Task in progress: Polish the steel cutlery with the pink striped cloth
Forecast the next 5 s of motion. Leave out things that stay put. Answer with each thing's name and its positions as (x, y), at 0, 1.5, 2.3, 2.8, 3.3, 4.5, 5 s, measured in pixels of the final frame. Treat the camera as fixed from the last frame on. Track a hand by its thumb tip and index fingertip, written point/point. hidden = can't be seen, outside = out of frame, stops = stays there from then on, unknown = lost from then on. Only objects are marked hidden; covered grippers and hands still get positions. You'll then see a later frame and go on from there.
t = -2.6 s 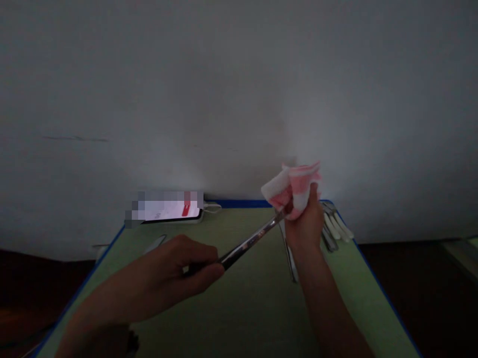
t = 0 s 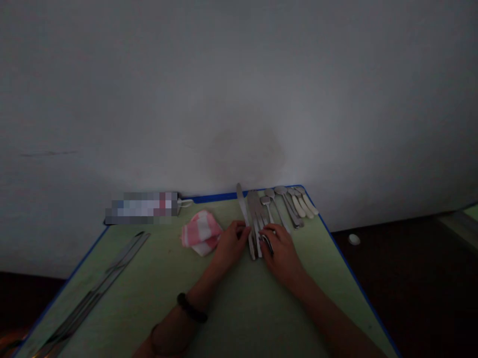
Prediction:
left hand: (250, 228)/(249, 225) (252, 231)/(253, 226) (252, 232)/(255, 227) (257, 239)/(259, 222) (263, 247)/(262, 222) (270, 260)/(266, 223) (187, 265)/(199, 258)
right hand: (265, 244)/(259, 233) (264, 246)/(259, 235) (263, 247)/(260, 235) (274, 241)/(267, 235) (275, 247)/(273, 242) (280, 254)/(279, 244) (234, 259)/(231, 258)

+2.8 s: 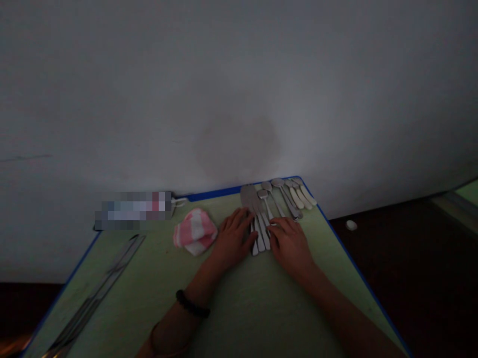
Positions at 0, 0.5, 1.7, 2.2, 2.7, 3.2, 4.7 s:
pink striped cloth: (195, 232) (195, 232) (195, 232) (195, 232) (184, 233) (182, 234) (177, 242)
steel table knife: (107, 284) (107, 284) (107, 284) (107, 284) (109, 290) (116, 283) (97, 253)
left hand: (254, 233)/(256, 216) (261, 241)/(259, 217) (269, 254)/(263, 217) (182, 268)/(194, 259) (124, 265)/(126, 251) (108, 288)/(103, 286) (100, 259)/(110, 260)
right hand: (272, 235)/(265, 229) (273, 240)/(271, 235) (279, 247)/(277, 237) (232, 256)/(229, 256) (189, 252)/(187, 239) (188, 255)/(186, 240) (188, 241)/(186, 237)

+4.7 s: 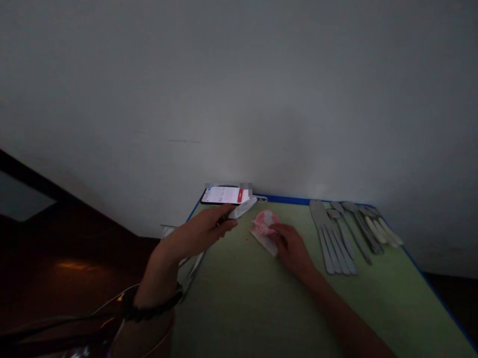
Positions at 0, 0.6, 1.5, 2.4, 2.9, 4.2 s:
pink striped cloth: (265, 230) (318, 218) (324, 193) (297, 201) (312, 194) (316, 196)
steel table knife: (226, 218) (284, 224) (291, 211) (296, 222) (302, 224) (294, 218)
left hand: (238, 224)/(236, 227) (290, 226)/(287, 224) (291, 223)/(296, 230) (295, 230)/(300, 238) (297, 233)/(304, 241) (293, 226)/(299, 236)
right hand: (277, 233)/(271, 229) (328, 210)/(318, 210) (348, 188)/(345, 181) (308, 193)/(301, 193) (324, 191)/(323, 181) (327, 199)/(328, 191)

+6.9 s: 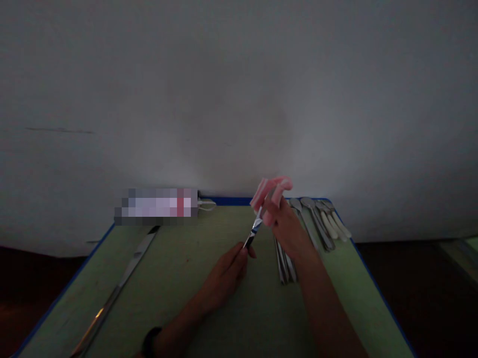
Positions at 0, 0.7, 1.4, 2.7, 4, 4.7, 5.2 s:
pink striped cloth: hidden (280, 193) (274, 195) (265, 199) (250, 205) (250, 205) (256, 197)
steel table knife: (253, 232) (249, 224) (242, 223) (245, 227) (247, 234) (247, 235) (250, 232)
left hand: (247, 250)/(253, 259) (243, 245)/(249, 253) (239, 243)/(245, 250) (240, 245)/(247, 249) (243, 247)/(250, 253) stops

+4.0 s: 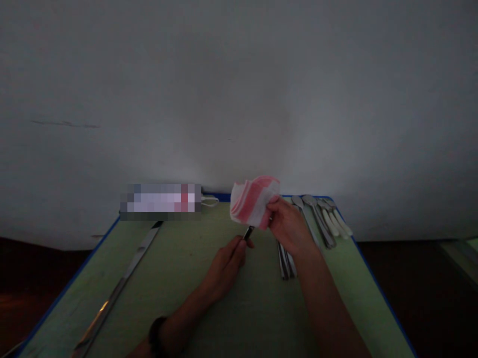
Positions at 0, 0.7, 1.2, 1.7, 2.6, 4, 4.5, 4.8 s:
pink striped cloth: (253, 201) (253, 202) (259, 193) (244, 205) (317, 180) (284, 185) (281, 185) (301, 182)
steel table knife: (249, 230) (249, 231) (252, 228) (245, 232) (264, 230) (258, 227) (261, 232) (268, 232)
left hand: (245, 242)/(252, 249) (246, 242)/(252, 249) (246, 242)/(252, 248) (244, 241)/(251, 250) (238, 263)/(246, 245) (230, 259)/(224, 268) (238, 264)/(223, 279) (243, 257)/(234, 276)
right hand: (268, 206)/(269, 202) (268, 206)/(270, 203) (279, 191)/(275, 191) (260, 201)/(251, 210) (334, 184)/(317, 180) (305, 190)/(283, 194) (305, 183)/(287, 188) (320, 186)/(298, 193)

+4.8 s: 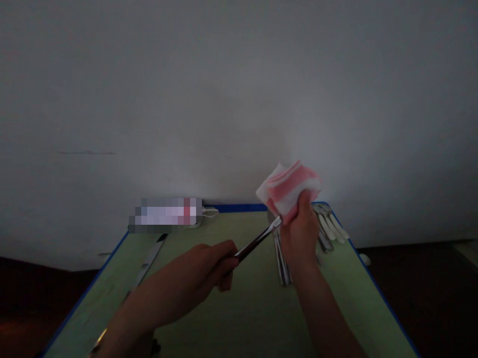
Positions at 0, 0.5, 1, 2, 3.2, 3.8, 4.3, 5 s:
pink striped cloth: (288, 190) (267, 195) (267, 195) (295, 189) hidden hidden (291, 192) (292, 191)
steel table knife: (261, 237) (251, 234) (251, 236) (260, 237) (252, 238) (252, 240) (263, 245) (261, 240)
left hand: (239, 261)/(232, 279) (239, 261)/(235, 264) (239, 265)/(232, 270) (236, 266)/(229, 272) (245, 264)/(236, 271) (245, 264)/(237, 272) (250, 271)/(242, 280) (237, 269)/(234, 271)
right hand: (304, 192)/(286, 200) (282, 196)/(266, 208) (286, 194)/(268, 202) (323, 191)/(303, 182) unknown

